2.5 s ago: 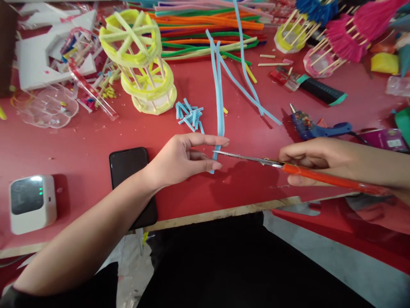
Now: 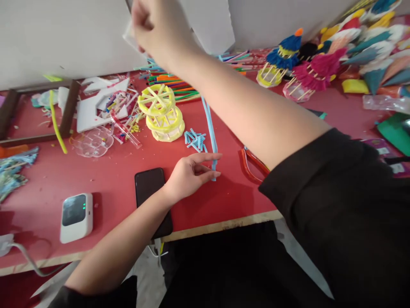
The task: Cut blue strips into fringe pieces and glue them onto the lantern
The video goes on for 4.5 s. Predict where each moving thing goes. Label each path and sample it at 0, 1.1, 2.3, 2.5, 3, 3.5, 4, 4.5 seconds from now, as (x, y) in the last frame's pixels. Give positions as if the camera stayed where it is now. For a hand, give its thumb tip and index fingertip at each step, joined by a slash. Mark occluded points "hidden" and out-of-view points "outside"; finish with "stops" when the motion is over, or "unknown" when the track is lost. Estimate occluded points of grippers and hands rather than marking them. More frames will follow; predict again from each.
bunch of long light blue pipe cleaners: (211, 130) (231, 127) (231, 118) (237, 125) (226, 128) (230, 129) (202, 110) (213, 119)
left hand: (221, 175)/(221, 157) (231, 197)/(243, 175) (229, 174)/(213, 151) (231, 181)/(216, 154) (232, 178)/(223, 158) (229, 182)/(220, 155) (219, 157)/(211, 146) (218, 159)/(209, 147)
right hand: (137, 41)/(133, 32) (232, 167)/(226, 166) (214, 170)/(216, 162) (216, 174)/(219, 165) (216, 173)/(222, 167) (213, 169)/(222, 168) (218, 170)/(215, 165) (215, 172)/(213, 169)

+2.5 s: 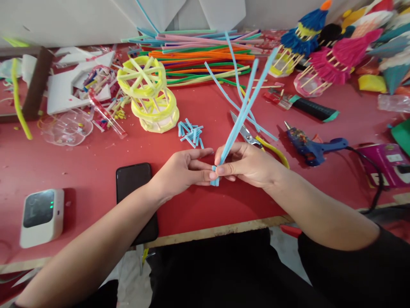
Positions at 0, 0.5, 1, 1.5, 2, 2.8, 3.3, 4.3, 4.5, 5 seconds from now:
bunch of long light blue pipe cleaners: (241, 118) (228, 120) (231, 122) (199, 95) (212, 108) (198, 100) (193, 99) (197, 106) (199, 104) (184, 105)
left hand: (228, 186)/(212, 150) (230, 184)/(220, 156) (226, 186)/(216, 153) (216, 156)/(207, 142) (215, 159)/(205, 142) (216, 156)/(204, 141) (215, 153)/(203, 139) (217, 153)/(212, 155) (214, 152)/(221, 144) (213, 148)/(211, 141)
right hand: (211, 177)/(215, 165) (212, 176)/(218, 168) (207, 170)/(219, 168) (213, 171)/(211, 166) (210, 173)/(208, 171) (210, 170)/(207, 167) (210, 166)/(210, 170) (212, 165)/(216, 164) (211, 164)/(214, 165) (207, 171)/(208, 168)

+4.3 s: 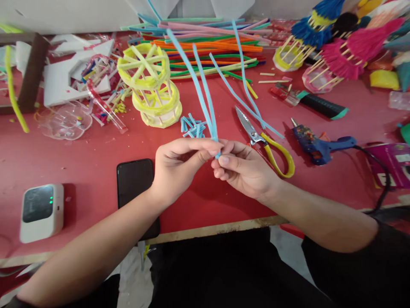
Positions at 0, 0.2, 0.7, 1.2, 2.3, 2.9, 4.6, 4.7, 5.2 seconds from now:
scissors with yellow and orange handles: (260, 141) (260, 141) (260, 141) (260, 141) (260, 141) (260, 141) (305, 181) (301, 182) (295, 181)
bunch of long light blue pipe cleaners: (203, 98) (206, 96) (188, 97) (193, 113) (210, 100) (206, 92) (225, 118) (226, 121) (227, 123)
left hand: (223, 149)/(217, 151) (220, 149)/(227, 140) (218, 144)/(216, 137) (225, 156)/(222, 149) (226, 157)/(226, 143) (221, 154)/(220, 139) (226, 175)/(232, 158) (226, 177)/(234, 161) (223, 178)/(232, 160)
right hand: (218, 162)/(220, 161) (217, 161)/(219, 162) (211, 168)/(213, 165) (217, 167)/(216, 169) (217, 170)/(212, 173) (216, 172)/(209, 171) (308, 183)/(313, 185) (289, 190)/(307, 190) (280, 200)/(309, 183)

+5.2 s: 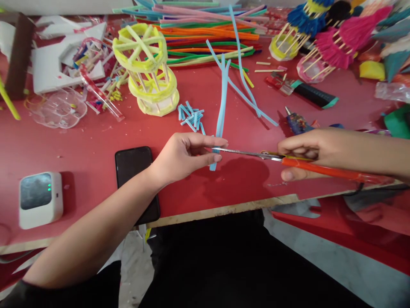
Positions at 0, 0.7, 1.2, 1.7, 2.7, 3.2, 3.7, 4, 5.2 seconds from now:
scissors with yellow and orange handles: (285, 160) (279, 162) (278, 164) (260, 142) (236, 116) stops
bunch of long light blue pipe cleaners: (223, 107) (223, 108) (216, 121) (203, 101) (247, 102) (278, 80) (273, 90) (278, 84) (231, 92)
small bunch of short blue pipe cleaner pieces: hidden hidden hidden hidden (216, 174) (205, 140) (205, 141) (208, 144) (211, 154)
left hand: (219, 162)/(228, 144) (219, 163)/(226, 147) (220, 163)/(226, 143) (216, 150)/(218, 128) (227, 176)/(239, 157) (218, 138)/(206, 112) (216, 137)/(197, 112) (221, 142)/(202, 115) (226, 156)/(207, 130)
right hand: (271, 179)/(299, 165) (264, 182)/(295, 170) (263, 181)/(302, 168) (249, 151)/(273, 141) (235, 145)/(222, 141) (230, 123)/(230, 124) (214, 145)/(216, 139) (214, 150)/(215, 137) (211, 158)/(210, 148)

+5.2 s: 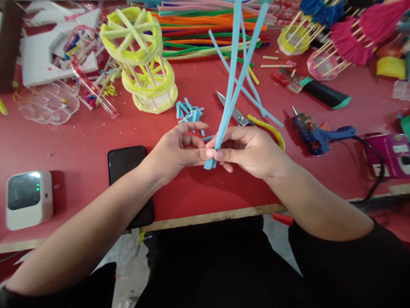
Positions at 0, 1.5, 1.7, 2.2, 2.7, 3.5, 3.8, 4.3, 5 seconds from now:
bunch of long light blue pipe cleaners: (233, 90) (249, 94) (260, 86) (242, 92) (264, 89) (259, 87) (248, 89) (258, 86) (252, 88)
small bunch of short blue pipe cleaner pieces: (209, 157) (212, 156) (211, 143) (207, 134) (198, 126) (195, 124) stops
left hand: (225, 161)/(205, 130) (230, 163)/(216, 152) (225, 149)/(210, 142) (219, 143)/(208, 124) (199, 132)/(203, 119) (221, 145)/(208, 136) (227, 159)/(211, 146) (228, 151)/(218, 155) (225, 154)/(221, 157)
right hand: (208, 163)/(208, 152) (216, 142)/(216, 143) (221, 127)/(222, 134) (212, 138)/(216, 133) (217, 133)/(217, 133) (214, 133)/(215, 135) (208, 145)/(211, 143) (211, 138)/(221, 138) (214, 139)/(216, 136)

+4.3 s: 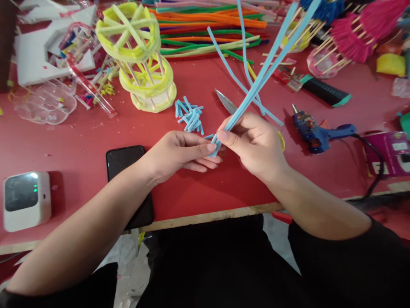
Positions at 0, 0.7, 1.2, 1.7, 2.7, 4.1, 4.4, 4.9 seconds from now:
scissors with yellow and orange handles: (231, 107) (231, 107) (231, 107) (231, 107) (231, 107) (257, 143) (276, 154) (289, 171)
bunch of long light blue pipe cleaners: (258, 84) (251, 86) (229, 78) (227, 79) (227, 84) (219, 72) (208, 71) (223, 81)
left hand: (227, 150)/(218, 154) (225, 153)/(220, 156) (220, 147)/(218, 149) (224, 147)/(218, 152) (227, 153)/(233, 161) (223, 146)/(208, 144) (220, 144)/(204, 147) (217, 144)/(212, 124)
right hand: (211, 137)/(221, 137) (213, 138)/(215, 134) (217, 141)/(203, 136) (206, 157)/(198, 139) (212, 164)/(207, 147) (265, 159)/(275, 150) (277, 169)/(290, 168) (272, 183)/(290, 183)

